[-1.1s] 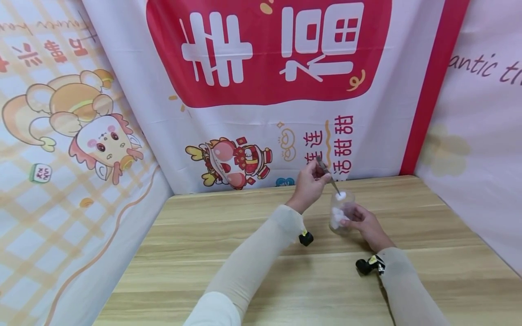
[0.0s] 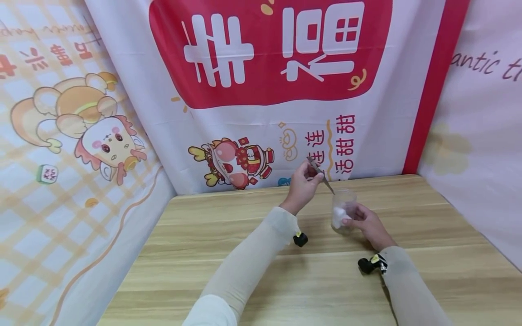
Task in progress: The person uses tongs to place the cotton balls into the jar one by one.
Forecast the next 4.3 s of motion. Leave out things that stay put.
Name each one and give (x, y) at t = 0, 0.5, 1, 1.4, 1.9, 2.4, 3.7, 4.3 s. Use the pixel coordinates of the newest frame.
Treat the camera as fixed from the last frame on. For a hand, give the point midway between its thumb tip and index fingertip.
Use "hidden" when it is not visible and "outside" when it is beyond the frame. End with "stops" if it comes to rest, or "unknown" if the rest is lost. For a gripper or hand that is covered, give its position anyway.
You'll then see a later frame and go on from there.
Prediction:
metal tongs: (322, 177) (311, 180) (304, 184) (300, 188) (294, 195) (282, 202) (257, 210) (249, 217)
left hand: (318, 172) (307, 176) (301, 178) (296, 183) (290, 187) (280, 193) (257, 200) (249, 211)

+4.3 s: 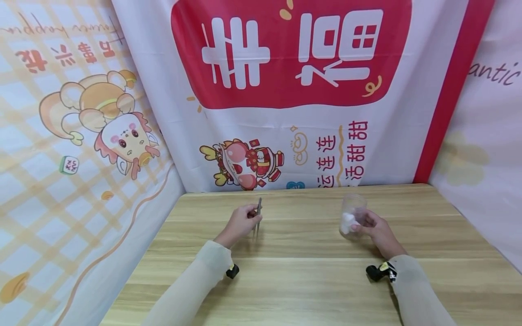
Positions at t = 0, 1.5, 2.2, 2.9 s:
metal tongs: (258, 218) (241, 236) (239, 237) (237, 239)
left hand: (258, 212) (241, 232) (238, 233) (237, 235)

